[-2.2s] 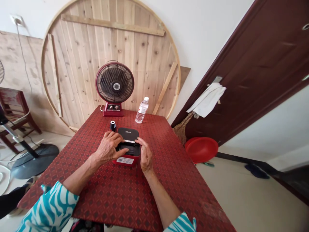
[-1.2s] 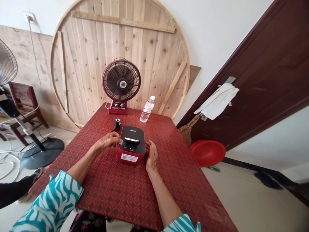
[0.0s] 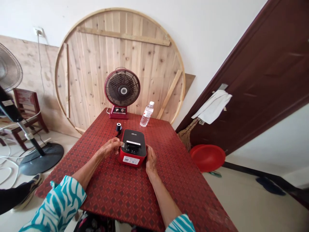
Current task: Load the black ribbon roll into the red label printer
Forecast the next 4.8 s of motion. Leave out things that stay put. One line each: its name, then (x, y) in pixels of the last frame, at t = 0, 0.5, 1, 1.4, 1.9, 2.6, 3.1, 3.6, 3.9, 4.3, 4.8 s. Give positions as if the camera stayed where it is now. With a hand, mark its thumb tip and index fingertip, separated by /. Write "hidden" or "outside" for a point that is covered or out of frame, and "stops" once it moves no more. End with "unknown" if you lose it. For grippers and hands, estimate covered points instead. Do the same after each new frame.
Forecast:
black ribbon roll with white core: (119, 128) (119, 128) (119, 128) (119, 128) (119, 128) (119, 128) (119, 128) (121, 127) (118, 119) (136, 137) (134, 139)
black ribbon roll with white core: hidden (132, 144) (132, 144) (132, 143) (132, 143) (114, 124) (113, 129) stops
left hand: (123, 143)/(119, 143) (123, 144)/(119, 143) (124, 142)/(121, 141) (133, 141)/(136, 142) (132, 144)/(135, 146) (113, 125)/(113, 120) (112, 130)/(113, 125) (119, 128)/(120, 126) (118, 119)/(118, 117) (136, 140)/(139, 135) (134, 142)/(136, 140)

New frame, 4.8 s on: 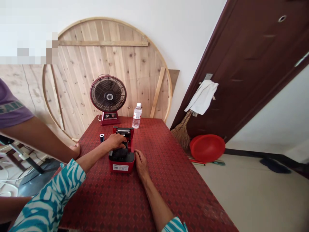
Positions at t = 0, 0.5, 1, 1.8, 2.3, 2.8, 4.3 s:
left hand: (123, 148)/(125, 146) (123, 150)/(126, 148) (123, 158)/(126, 157) (123, 162)/(123, 161) (121, 163)/(117, 149) (110, 156)/(112, 148) (112, 153)/(108, 153)
right hand: (136, 153)/(133, 150) (136, 153)/(133, 150) (138, 129)/(135, 126) (136, 149)/(130, 145) (135, 156)/(129, 149) (142, 154)/(139, 147) (138, 154)/(135, 151)

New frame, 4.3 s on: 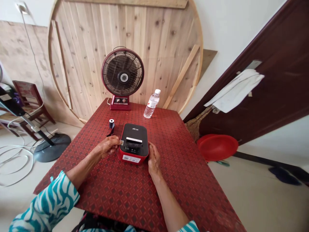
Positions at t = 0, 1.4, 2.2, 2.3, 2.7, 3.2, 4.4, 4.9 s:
black ribbon roll with white core: hidden (132, 139) (113, 107) (116, 108) (120, 118) stops
black ribbon roll with white core: (112, 124) (112, 124) (112, 124) (112, 124) (112, 124) (110, 125) (134, 136) (133, 139)
left hand: (123, 142)/(118, 141) (133, 142)/(137, 140) (114, 107)/(113, 102) (117, 109)/(116, 105) (119, 120)/(119, 116) (109, 126)/(110, 121) (132, 138)/(135, 134) (136, 139)/(138, 139)

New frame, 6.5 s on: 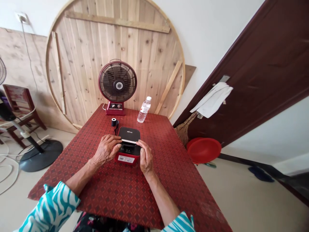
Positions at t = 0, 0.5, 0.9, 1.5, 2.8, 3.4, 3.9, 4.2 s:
left hand: (119, 144)/(123, 141) (113, 142)/(118, 139) (118, 139)/(117, 134) (118, 141)/(118, 134) (118, 143)/(118, 135) (130, 140)/(131, 140) (128, 141)/(130, 138) (131, 140)/(133, 138)
right hand: (143, 150)/(138, 142) (142, 150)/(138, 142) (142, 150)/(137, 143) (148, 145)/(144, 141) (146, 145)/(142, 141) (145, 145)/(140, 141) stops

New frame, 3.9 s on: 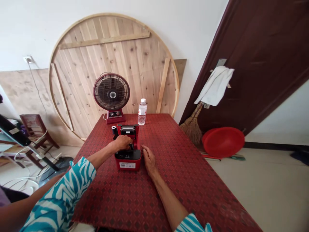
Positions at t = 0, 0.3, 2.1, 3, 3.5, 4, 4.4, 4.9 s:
right hand: (144, 150)/(140, 146) (144, 150)/(140, 147) (143, 150)/(140, 147) (144, 150)/(139, 147) (146, 135)/(144, 131) (143, 128)/(138, 126) (142, 147)/(137, 141) (142, 151)/(136, 146)

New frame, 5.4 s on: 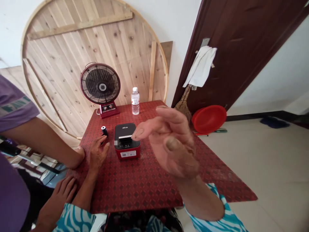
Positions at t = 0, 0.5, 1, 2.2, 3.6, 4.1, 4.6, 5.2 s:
black ribbon roll with white core: hidden hidden hidden (127, 137) (106, 120) (112, 127) stops
left hand: (108, 143)/(107, 138) (115, 141)/(113, 143) (116, 142)/(112, 143) (126, 134)/(129, 133) (106, 119)/(105, 115) (111, 128)/(111, 125) unknown
right hand: (165, 141)/(153, 111) (142, 127)/(140, 125) (140, 134)/(138, 131) stops

